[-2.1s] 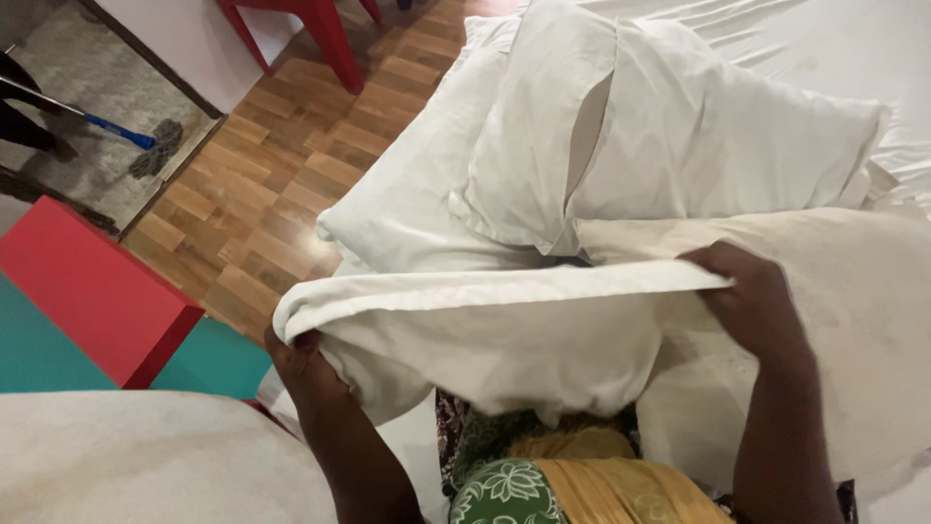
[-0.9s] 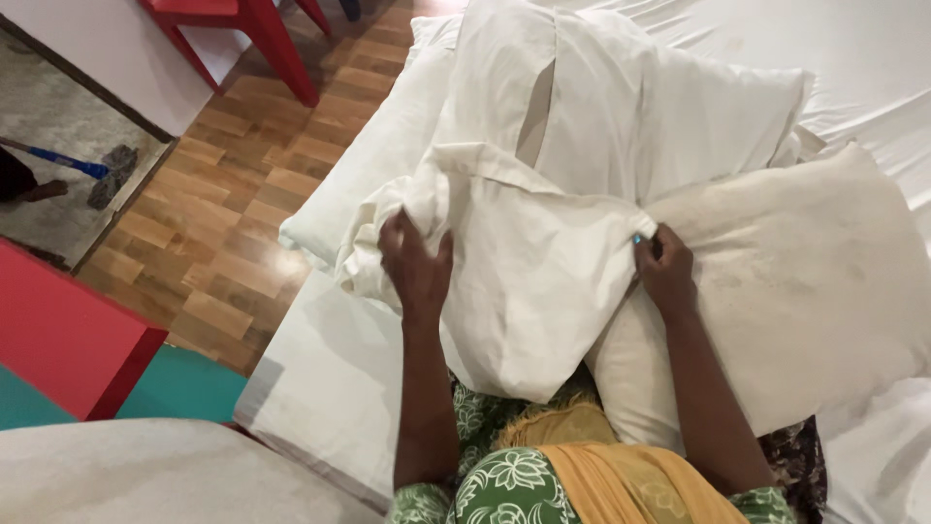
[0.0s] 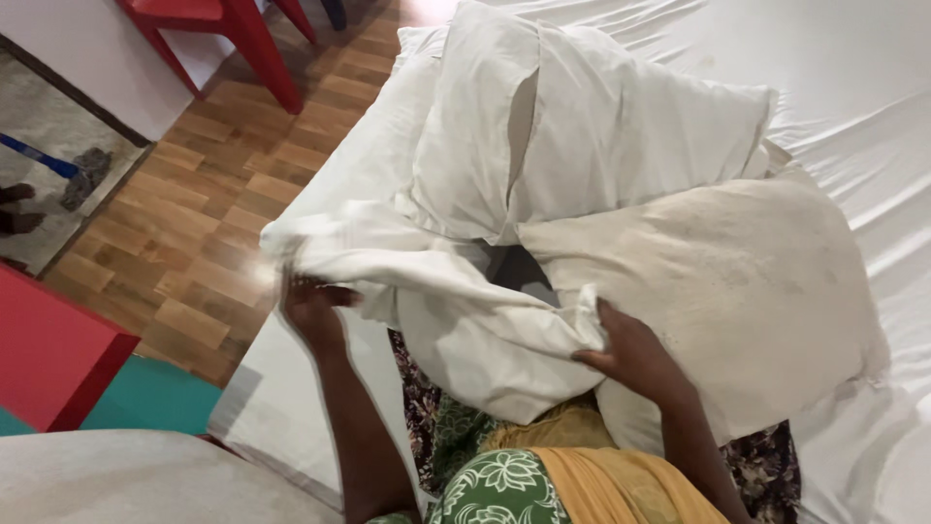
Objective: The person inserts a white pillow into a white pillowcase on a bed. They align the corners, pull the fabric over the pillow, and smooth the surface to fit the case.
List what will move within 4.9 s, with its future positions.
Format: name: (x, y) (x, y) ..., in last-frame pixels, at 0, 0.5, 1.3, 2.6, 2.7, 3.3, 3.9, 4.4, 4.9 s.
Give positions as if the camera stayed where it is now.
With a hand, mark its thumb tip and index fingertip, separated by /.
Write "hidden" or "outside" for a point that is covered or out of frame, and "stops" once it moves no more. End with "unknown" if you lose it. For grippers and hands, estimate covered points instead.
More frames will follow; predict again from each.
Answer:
white pillowcase: (465, 313) (444, 313) (578, 266) (527, 316) (522, 321) (528, 250) (546, 302) (506, 181) (432, 194)
left hand: (316, 273)/(309, 244) (188, 317)/(149, 278) (413, 177)/(399, 135) (421, 276)/(403, 248) (407, 260)/(393, 247) (413, 79)/(383, 52) (460, 179)/(442, 131) (332, 44)/(315, 38) (455, 360)/(461, 313)
right hand: (572, 356)/(594, 304) (655, 284)/(619, 282) (829, 210)/(818, 161) (624, 309)/(651, 260) (615, 319)/(652, 265) (677, 313)/(759, 278) (780, 376)/(768, 365) (724, 167)/(681, 158) (489, 17)/(468, 16)

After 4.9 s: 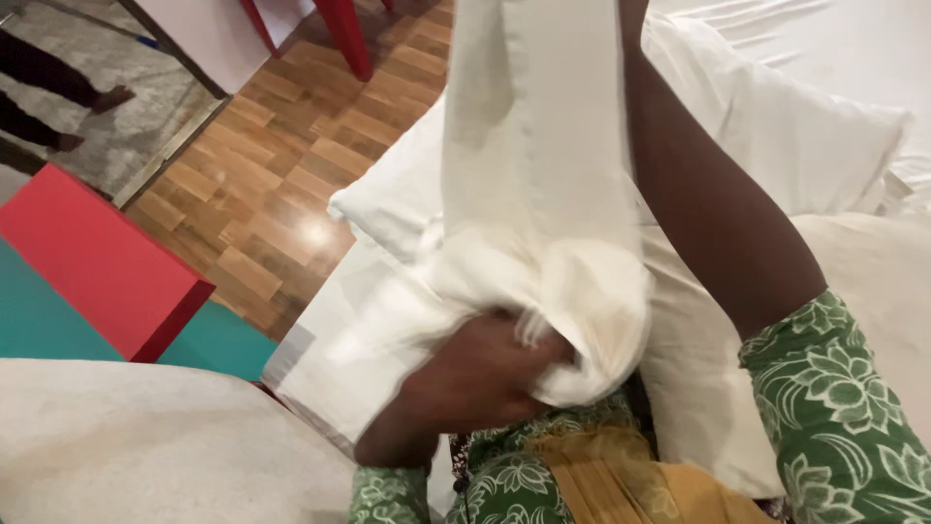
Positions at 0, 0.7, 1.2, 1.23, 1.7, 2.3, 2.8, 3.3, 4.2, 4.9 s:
white pillowcase: (538, 196) (553, 236) (582, 228) (582, 223) (561, 225) (557, 216) (549, 207) (535, 212) (544, 225) (547, 218)
bare off-white pillow: (822, 327) (822, 327) (871, 349) (874, 350) (873, 354) (911, 356) (914, 357) (930, 382) (896, 345) (887, 337)
left hand: (551, 384)/(565, 336) (671, 458)/(660, 448) (649, 428)/(647, 417) (651, 423)/(648, 413) (665, 435)/(668, 416) (613, 343)/(627, 324) (623, 304)/(620, 303) (610, 329)/(619, 309) (607, 262)/(620, 256) (651, 271)/(673, 270)
right hand: (627, 4)/outside (712, 172)/(723, 146) (732, 289)/(760, 256) (743, 287)/(771, 259) outside (776, 269)/(795, 259) (706, 291)/(741, 243) (787, 358)/(804, 338) (668, 337)/(683, 302) (658, 333)/(667, 308)

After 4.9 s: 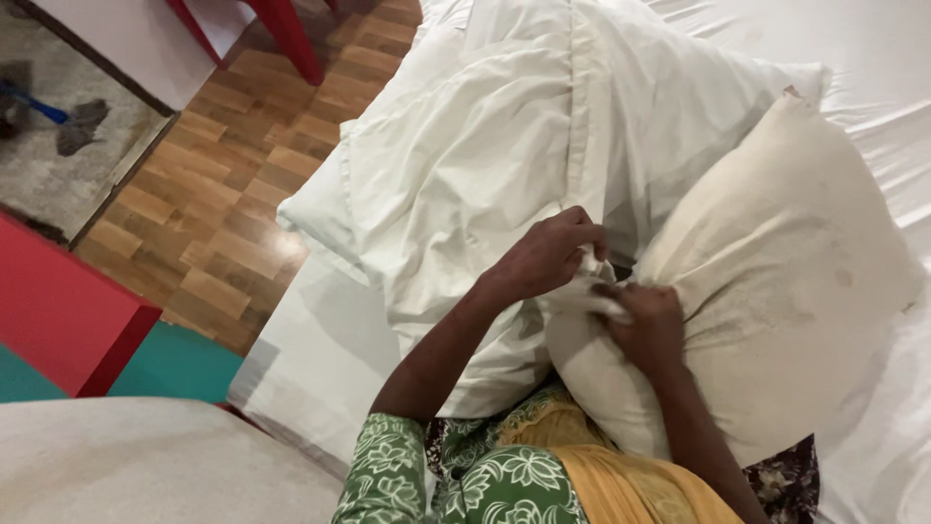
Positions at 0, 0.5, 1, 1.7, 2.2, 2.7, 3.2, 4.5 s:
white pillowcase: (473, 211) (485, 209) (503, 210) (511, 189) (498, 186) (484, 177) (488, 184) (510, 194)
bare off-white pillow: (756, 291) (780, 304) (780, 294) (774, 302) (736, 333) (696, 341) (711, 346) (698, 377)
left hand: (577, 253)/(596, 250) (613, 271)/(619, 262) (591, 293)/(588, 277) (544, 313)/(539, 293) (495, 315)/(489, 305) (533, 308)/(529, 302) (561, 362)/(553, 348) (502, 356)/(478, 344)
right hand: (594, 313)/(600, 288) (629, 284)/(645, 264) (712, 220)/(719, 211) (645, 424)/(643, 343) (558, 342)/(561, 322) (524, 311)/(532, 301) (519, 301)/(512, 286) (667, 291)/(680, 277)

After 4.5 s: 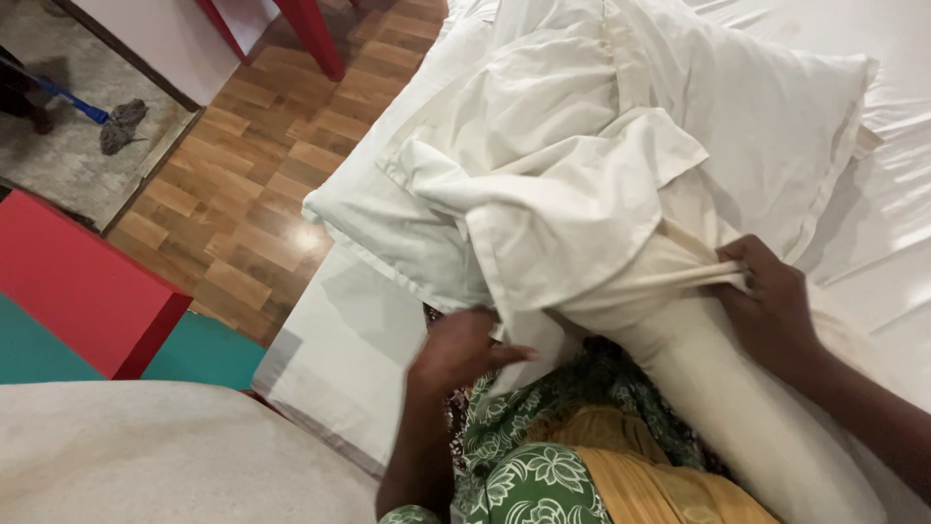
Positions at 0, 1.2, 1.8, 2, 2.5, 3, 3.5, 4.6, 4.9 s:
white pillowcase: (538, 182) (549, 205) (542, 194) (538, 193) (558, 208) (561, 205) (566, 216) (567, 226) (561, 229)
bare off-white pillow: (742, 371) (742, 362) (750, 374) (745, 372) (739, 375) (736, 385) stops
left hand: (529, 347)/(504, 335) (661, 331)/(655, 318) (726, 189)/(728, 173) (693, 182)/(693, 182) (786, 294)/(786, 285) (662, 323)/(670, 310) (660, 348)/(662, 331) (707, 299)/(709, 295) (693, 294)/(705, 279)
right hand: (702, 282)/(716, 268) (619, 299)/(611, 295) (682, 255)/(727, 227) (681, 260)/(702, 246) (697, 286)/(729, 265) (733, 266)/(749, 213) (739, 277)/(734, 265) (714, 280)/(739, 233) (699, 267)/(708, 253)

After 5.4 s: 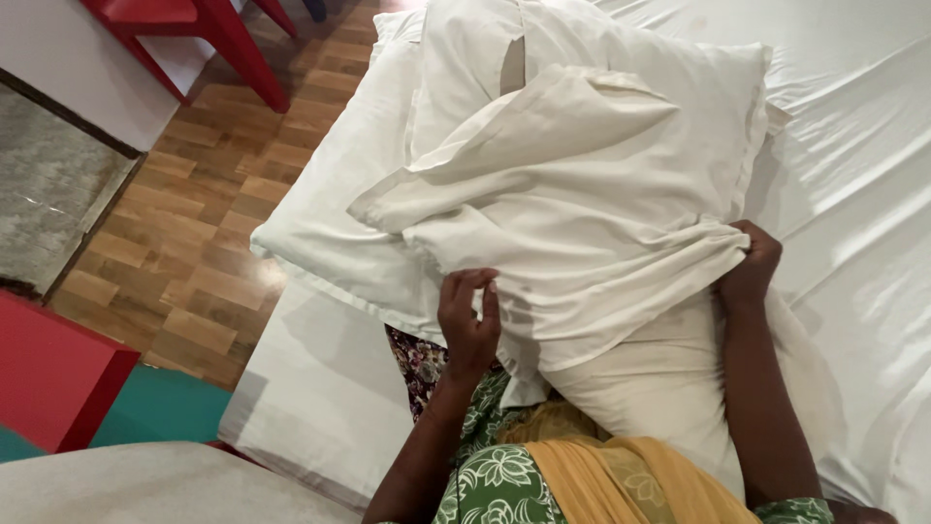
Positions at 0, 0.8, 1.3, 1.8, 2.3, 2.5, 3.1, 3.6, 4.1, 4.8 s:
white pillowcase: (567, 218) (590, 209) (591, 221) (610, 203) (604, 186) (604, 189) (603, 220) (594, 226) (582, 229) (577, 257)
bare off-white pillow: (676, 364) (675, 348) (687, 363) (686, 350) (682, 340) (686, 340) (684, 364) (686, 365) (670, 367) (673, 381)
left hand: (492, 287)/(494, 283) (552, 336)/(546, 328) (559, 330)/(547, 319) (587, 340)/(573, 320) (600, 303)/(594, 275) (617, 315)/(627, 293) (631, 350)/(632, 306) (664, 371)/(645, 345) (646, 271)/(627, 257) (676, 274)/(667, 275)
right hand: (722, 234)/(716, 235) (749, 221)/(743, 238) (743, 228)/(740, 230) (766, 217)/(765, 223) (740, 218)/(741, 212) (735, 227)/(731, 222) (725, 222)/(731, 235) (708, 237)/(709, 214) (686, 253)/(686, 230) (756, 280)/(738, 247)

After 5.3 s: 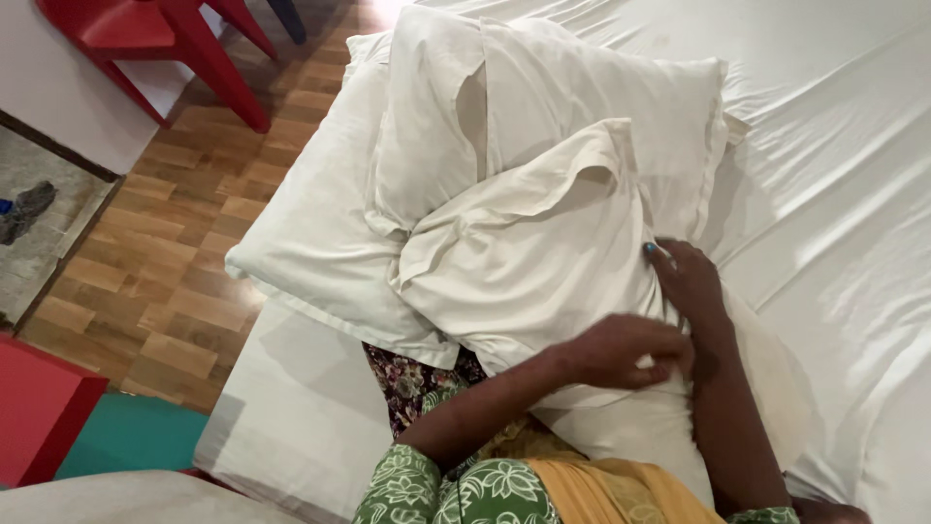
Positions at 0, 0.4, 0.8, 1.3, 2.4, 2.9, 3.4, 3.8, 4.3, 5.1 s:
white pillowcase: (538, 269) (552, 273) (550, 272) (551, 279) (550, 272) (550, 264) (545, 271) (540, 273) (537, 283) (539, 288)
left hand: (665, 367)/(676, 361) (577, 199)/(586, 183) (612, 205)/(621, 180) (613, 182)/(602, 149) (632, 240)/(636, 215) (666, 302)/(678, 296) (635, 243)/(643, 223) (627, 254)/(633, 251) (627, 245)/(624, 243) (592, 170)/(582, 147)
right hand: (651, 249)/(656, 242) (660, 253)/(667, 249) (652, 267)/(665, 264) (651, 271)/(643, 246) (663, 253)/(663, 262) (668, 257)/(668, 233) (661, 253)/(651, 251) (641, 253)/(652, 245) (640, 252)/(631, 225) (629, 257)/(635, 236)

